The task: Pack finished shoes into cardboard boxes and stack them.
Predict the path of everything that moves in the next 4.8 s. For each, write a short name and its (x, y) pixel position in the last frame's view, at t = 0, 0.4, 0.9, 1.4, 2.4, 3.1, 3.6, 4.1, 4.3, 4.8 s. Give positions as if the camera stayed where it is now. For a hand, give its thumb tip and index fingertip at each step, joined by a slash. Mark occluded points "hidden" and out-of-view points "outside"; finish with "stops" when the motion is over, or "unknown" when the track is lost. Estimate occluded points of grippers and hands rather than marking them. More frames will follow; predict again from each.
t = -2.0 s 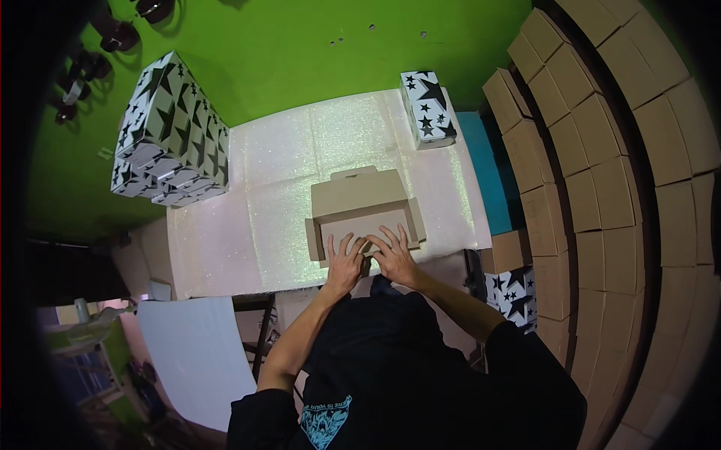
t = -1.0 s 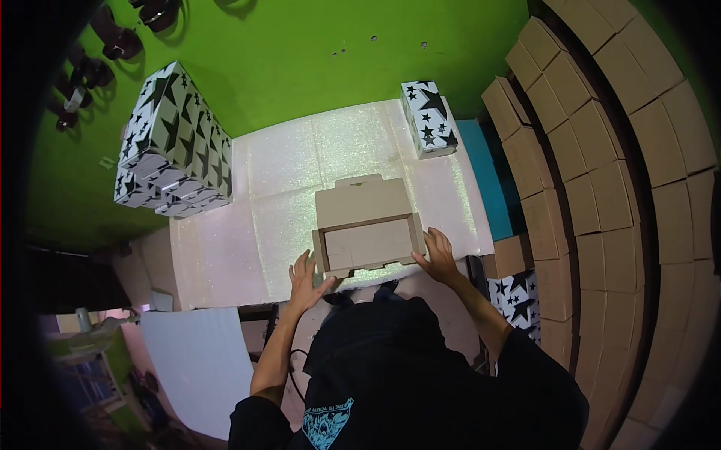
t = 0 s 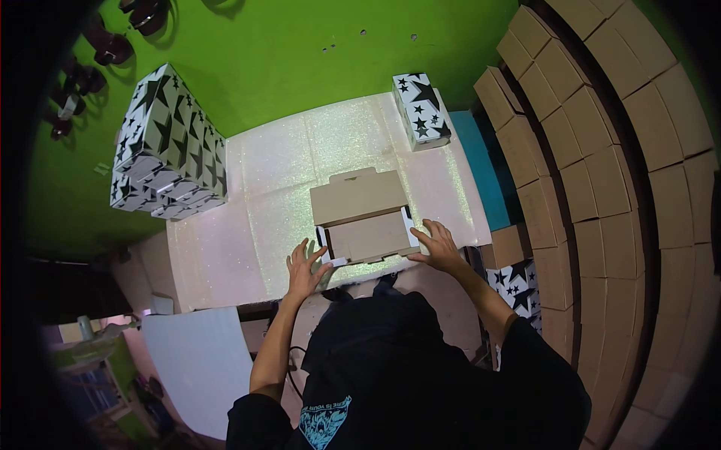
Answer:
white shoebox with black stars: (364, 229) (364, 229) (362, 228) (359, 228) (365, 235) (368, 232) (364, 232) (366, 233) (363, 234) (377, 209)
left hand: (331, 269)/(324, 248) (330, 262)/(313, 236) unknown
right hand: (411, 258)/(413, 230) (408, 242)/(411, 227) (371, 264)/(377, 227) (353, 186)/(360, 167) (368, 259)/(372, 246) (372, 255)/(382, 231) (375, 258)/(382, 233) (378, 255)/(368, 210) (378, 255)/(367, 211) (378, 247)/(404, 206)

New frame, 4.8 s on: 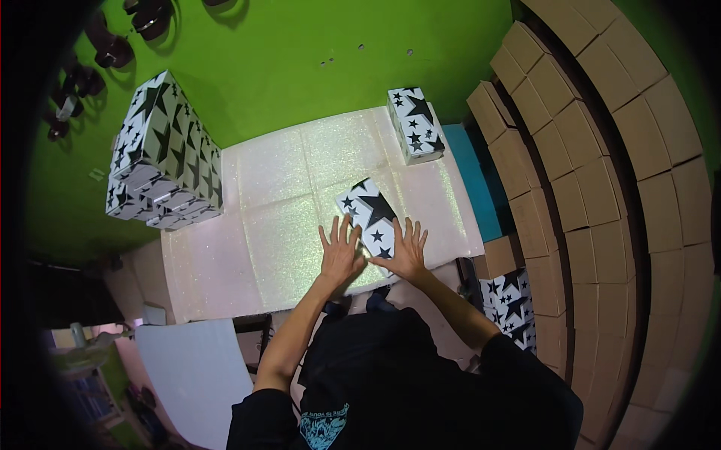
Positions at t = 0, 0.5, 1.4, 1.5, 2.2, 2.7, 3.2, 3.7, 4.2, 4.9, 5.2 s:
white shoebox with black stars: (373, 223) (374, 217) (428, 120) (426, 115) (418, 105) stops
white shoebox with black stars: (143, 124) (143, 124) (143, 124) (143, 124) (143, 124) (143, 124) (143, 124) (139, 124) (168, 119) (337, 209) (358, 238)
left hand: (363, 259)/(358, 225) (381, 276)/(377, 244) (422, 166)/(430, 145) (423, 164)/(425, 146) (420, 148)/(420, 134) (375, 183)/(372, 160) (182, 196)/(163, 175) (155, 181)/(123, 141) (188, 182)/(135, 120) (313, 240)/(309, 200) (340, 258)/(341, 239)
right hand: (373, 260)/(399, 219) (389, 272)/(385, 243) (434, 168)/(435, 141) (435, 164)/(434, 139) (431, 150)/(428, 127) (397, 173)/(396, 150) (204, 188)/(193, 160) (148, 151)/(147, 109) (211, 152)/(183, 103) (389, 246)/(407, 182) (387, 241)/(392, 215)

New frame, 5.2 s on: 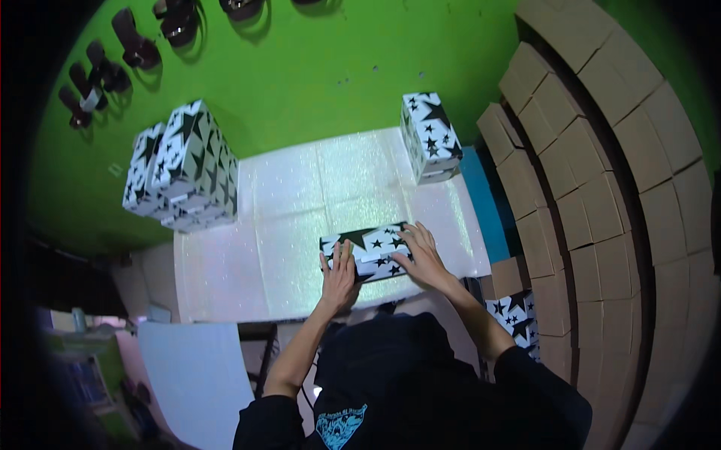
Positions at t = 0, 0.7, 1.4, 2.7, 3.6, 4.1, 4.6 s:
white shoebox with black stars: (367, 253) (374, 270) (375, 263) (373, 261) (375, 261) (374, 259) (373, 255)
left hand: (348, 273)/(351, 254) (366, 292)/(364, 272) (370, 281)/(370, 274) (344, 235)/(340, 238) (342, 237)/(340, 241) (343, 229)/(339, 232) (333, 239)/(326, 224)
right hand: (394, 257)/(401, 232) (383, 295)/(387, 256) (386, 294)/(388, 257) (380, 238)/(387, 237) (389, 233)/(400, 233) (385, 222)/(399, 223) (399, 240)/(399, 218)

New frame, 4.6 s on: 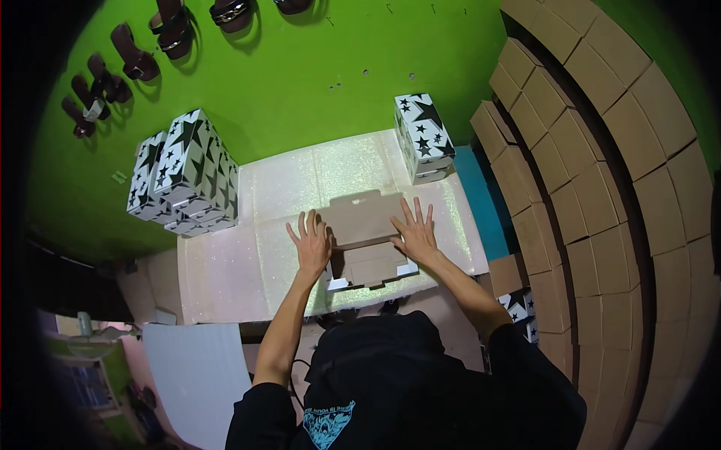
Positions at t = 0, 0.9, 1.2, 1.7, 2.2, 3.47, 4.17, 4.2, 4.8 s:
left hand: (329, 238)/(322, 224) (328, 276)/(320, 278) (334, 282)/(323, 282) (346, 305)/(325, 290) (363, 294)/(342, 272) (344, 318)/(324, 274) (346, 311)/(326, 268) (346, 311)/(325, 268) (337, 296)/(320, 274)
right hand: (394, 239)/(393, 217) (407, 260)/(416, 257) (403, 268)/(417, 252) (405, 291)/(420, 263) (391, 288)/(405, 255) (412, 306)/(423, 262) (416, 299)/(414, 254) (414, 300)/(414, 254) (411, 278)/(413, 253)

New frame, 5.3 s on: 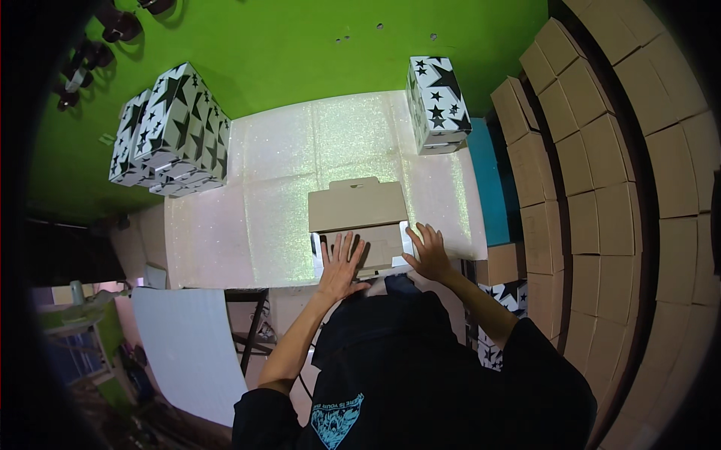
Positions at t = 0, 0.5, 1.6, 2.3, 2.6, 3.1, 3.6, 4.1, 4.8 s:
right hand: (406, 255)/(409, 229) (366, 174)/(378, 175) (371, 215)/(371, 202) (367, 209)/(373, 208) (373, 213)/(376, 207) (389, 220)/(390, 209) (389, 230)/(394, 217) (377, 223)/(384, 220) (386, 250)/(386, 236)

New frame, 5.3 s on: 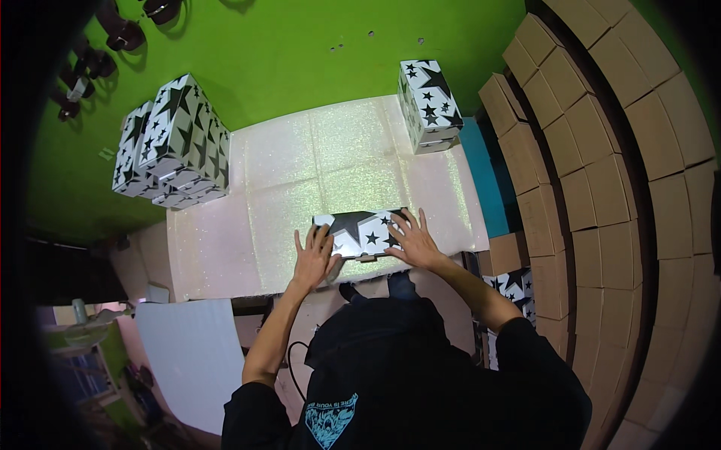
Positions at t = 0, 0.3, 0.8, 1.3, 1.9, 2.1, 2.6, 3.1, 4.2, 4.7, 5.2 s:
white shoebox with black stars: (360, 235) (361, 234) (363, 227) (362, 227) (363, 228) (360, 228) (362, 225) (389, 200) (435, 105) (440, 89) (436, 81)
left hand: (338, 256)/(331, 238) (338, 260)/(328, 236) (366, 257)/(351, 224) (365, 254)/(355, 226) (364, 258)/(356, 226) (362, 255)/(353, 225) (368, 253)/(348, 205) (358, 247)/(364, 219) (425, 162)/(436, 125) (446, 138)/(441, 113) (438, 127)/(433, 104)
right hand: (387, 253)/(389, 230) (391, 258)/(391, 226) (375, 254)/(379, 226) (372, 249)/(378, 225) (374, 249)/(379, 226) (374, 252)/(377, 229) (376, 249)/(367, 205) (383, 255)/(388, 217) (434, 164)/(434, 128) (462, 139)/(458, 107) (456, 127)/(451, 97)

